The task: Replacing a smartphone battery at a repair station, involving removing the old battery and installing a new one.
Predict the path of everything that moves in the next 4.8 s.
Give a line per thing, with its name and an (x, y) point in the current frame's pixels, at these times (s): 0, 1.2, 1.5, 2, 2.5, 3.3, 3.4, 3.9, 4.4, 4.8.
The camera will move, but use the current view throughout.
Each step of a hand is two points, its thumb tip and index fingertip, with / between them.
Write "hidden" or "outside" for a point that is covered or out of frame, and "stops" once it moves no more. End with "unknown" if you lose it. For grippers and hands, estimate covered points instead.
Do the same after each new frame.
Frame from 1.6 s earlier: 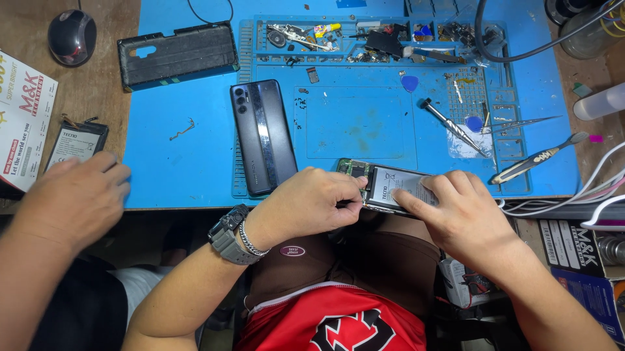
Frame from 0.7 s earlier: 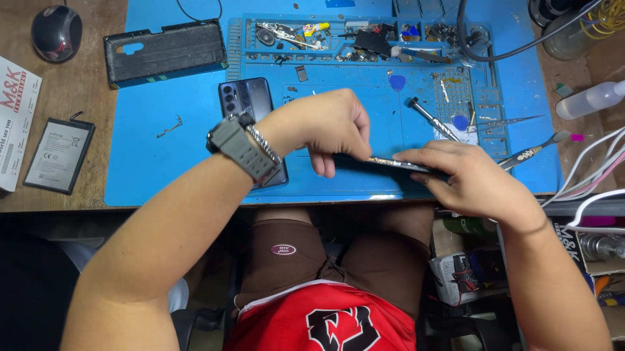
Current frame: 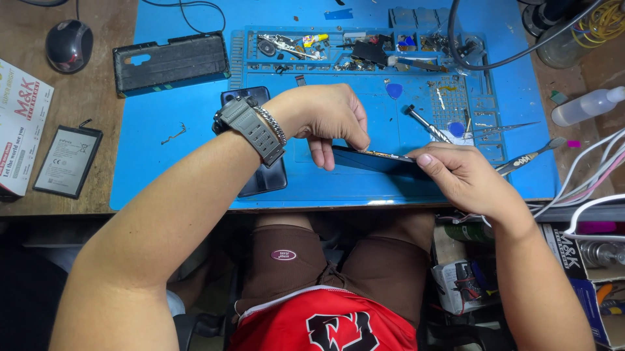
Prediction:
opened smartphone with exposed circuit board: (381, 162) (384, 167) (383, 167) (384, 175) (394, 194) (385, 187) (388, 178) (394, 169) (397, 164) (394, 163)
left hand: (369, 150)/(363, 150) (359, 155)/(356, 153) (359, 158)/(354, 153) (356, 170)/(351, 167) (354, 193)/(346, 195) (359, 184)/(362, 185) (359, 164)/(364, 169) (362, 148)/(368, 153) (228, 197)/(234, 199) (179, 183)/(164, 199)
right hand: (420, 160)/(405, 159) (427, 152)/(412, 156) (427, 153)/(416, 154) (428, 173)/(414, 160) (417, 199)/(403, 173) (411, 202)/(398, 177) (416, 184)/(403, 168) (428, 165)/(417, 161) (438, 165)/(425, 164) (437, 164)/(423, 161)

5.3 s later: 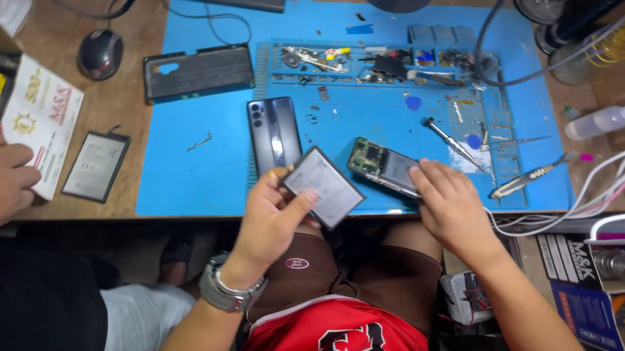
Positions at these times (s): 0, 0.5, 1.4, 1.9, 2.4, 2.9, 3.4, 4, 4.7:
Tecno battery with orange connector: (323, 187) (405, 206) hidden hidden hidden hidden (405, 203) (394, 224) (398, 234)
Tecno battery with black connector: (399, 172) (414, 174) stops
left hand: (313, 194)/(301, 180) (386, 206)/(387, 208) (379, 189)/(375, 183) (379, 187)/(376, 183) (379, 192)/(368, 183) (375, 189)/(372, 185) (389, 210)/(396, 203) (394, 211)/(399, 217) (401, 220)/(401, 233)
right hand: (424, 195)/(411, 169) (415, 239)/(435, 199) (422, 212)/(440, 163) (427, 215)/(454, 158) (426, 213)/(452, 158) (426, 210)/(446, 160) (403, 246)/(459, 213) (409, 217)/(399, 213) (403, 227)/(400, 231)

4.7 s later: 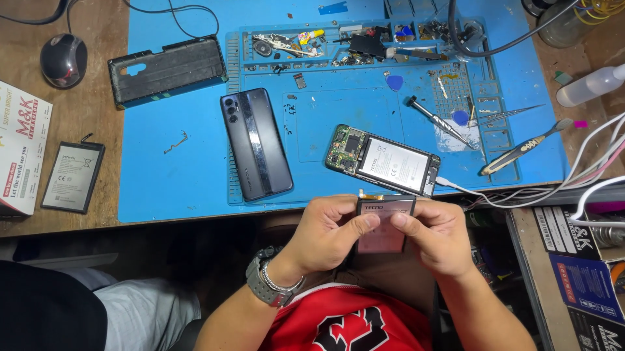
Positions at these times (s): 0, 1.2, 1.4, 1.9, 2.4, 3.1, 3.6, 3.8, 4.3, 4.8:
opened smartphone with exposed circuit board: (383, 161) (383, 161) (383, 161) (383, 161) (381, 163) (401, 129) (401, 126) (400, 127) (397, 131) (379, 156)
Tecno battery with orange connector: (383, 224) (374, 203) (373, 206) (370, 205) (243, 167) (204, 171) stops
left hand: (383, 211)/(384, 224) (360, 211)/(361, 205) (361, 206)/(356, 218) (358, 205)/(353, 217) (231, 179)/(233, 182) (192, 177)/(164, 162) (196, 179)/(179, 160) (199, 178)/(180, 161) (201, 183)/(179, 173) (354, 186)/(352, 163)
right hand: (389, 216)/(387, 220) (389, 215)/(385, 219) (389, 218)/(385, 220) (385, 216)/(379, 218) (400, 201)/(406, 155) (441, 126)/(429, 126) (441, 122)/(432, 129) (440, 125)/(426, 125) (428, 143)/(424, 128) (396, 189)/(396, 165)

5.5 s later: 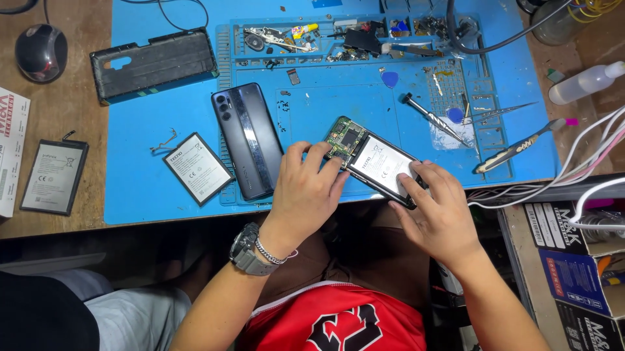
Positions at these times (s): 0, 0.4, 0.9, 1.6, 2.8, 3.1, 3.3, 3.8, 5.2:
opened smartphone with exposed circuit board: (376, 161) (403, 144) (402, 131) (406, 134) (370, 176) stops
Tecno battery with black connector: (385, 166) hidden hidden hidden (381, 181) (380, 184) (384, 184) (384, 187) (379, 180)
white charging cable: (503, 205) (518, 204) (455, 167) (515, 207) hidden hidden hidden hidden hidden
left hand: (344, 172)/(337, 163) (351, 109)/(369, 113) (355, 90)/(374, 99) (363, 89)/(373, 102) (353, 193)/(352, 177) (357, 203)/(357, 171) (355, 205)/(359, 171) (355, 207)/(358, 173) (354, 206)/(349, 172)
right hand: (391, 201)/(397, 175) (444, 154)/(447, 139) (453, 161)/(457, 157) (453, 159)/(456, 158) (374, 138)/(360, 150) (352, 132)/(347, 146) (348, 136)/(345, 149) (347, 143)/(342, 156) (345, 121)/(343, 140)

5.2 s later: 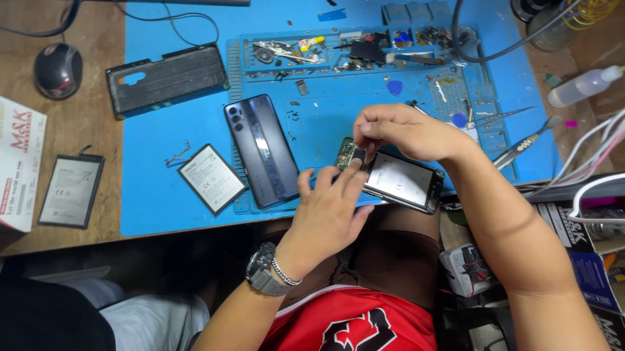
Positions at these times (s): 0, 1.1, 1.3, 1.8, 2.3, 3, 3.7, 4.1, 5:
opened smartphone with exposed circuit board: (389, 175) (396, 180) (398, 180) (394, 182) (394, 181) (396, 182) (379, 178) (399, 160) (415, 142)
Tecno battery with black connector: (399, 180) (411, 183) (412, 182) (411, 184) (410, 185) (413, 185) (408, 213) (342, 220) (363, 168)
metal tweezers: (504, 115) (498, 116) (511, 179) (491, 197) (472, 193) (473, 218) (453, 203) (460, 196) (489, 103)
left hand: (370, 207)/(365, 175) (397, 208)/(405, 163) (396, 207)/(404, 162) (392, 210)/(404, 163) (390, 212)/(403, 162) (388, 214)/(405, 159) (399, 214)/(394, 216) (337, 229)/(338, 210) (367, 147)/(367, 130)
right hand: (362, 125)/(360, 144) (521, 115)/(513, 113) (478, 172)/(473, 166) (464, 189)/(476, 192) (443, 192)/(442, 196) (450, 207)/(458, 209) (426, 203)/(425, 215) (439, 188)/(427, 202) (367, 179)/(362, 175)

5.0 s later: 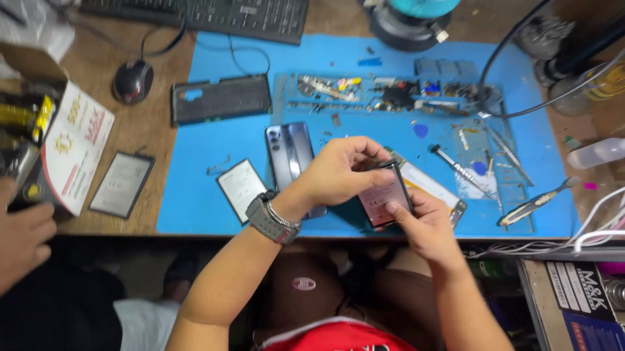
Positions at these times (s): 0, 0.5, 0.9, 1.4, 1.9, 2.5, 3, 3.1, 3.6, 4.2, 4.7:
Tecno battery with orange connector: (242, 189) (242, 189) (242, 189) (242, 189) (242, 189) (250, 191) (245, 187) (244, 186) (250, 185) (384, 186) (388, 188)
Tecno battery with black connector: (383, 195) (400, 176) (396, 179) (399, 176) (400, 179) (426, 207) (407, 227) (438, 222) (410, 230) (373, 212) (373, 210)
left hand: (389, 175)/(391, 161) (394, 145)/(399, 143) (385, 142)/(384, 154) (378, 145)/(383, 154) (374, 146)/(379, 155) (247, 173)/(215, 185) (262, 182)/(196, 152) (262, 181)/(199, 150) (250, 166)/(225, 141) (365, 175)/(372, 168) (364, 176)/(373, 170)
right hand: (385, 206)/(381, 202) (401, 188)/(400, 185) (398, 192)/(394, 188) (401, 187)/(396, 185) (399, 187)/(398, 185) (428, 217)/(435, 202) (416, 237)/(422, 239) (431, 232)/(447, 208) (429, 253)/(399, 208) (362, 238)/(393, 191) (360, 234)/(390, 189)

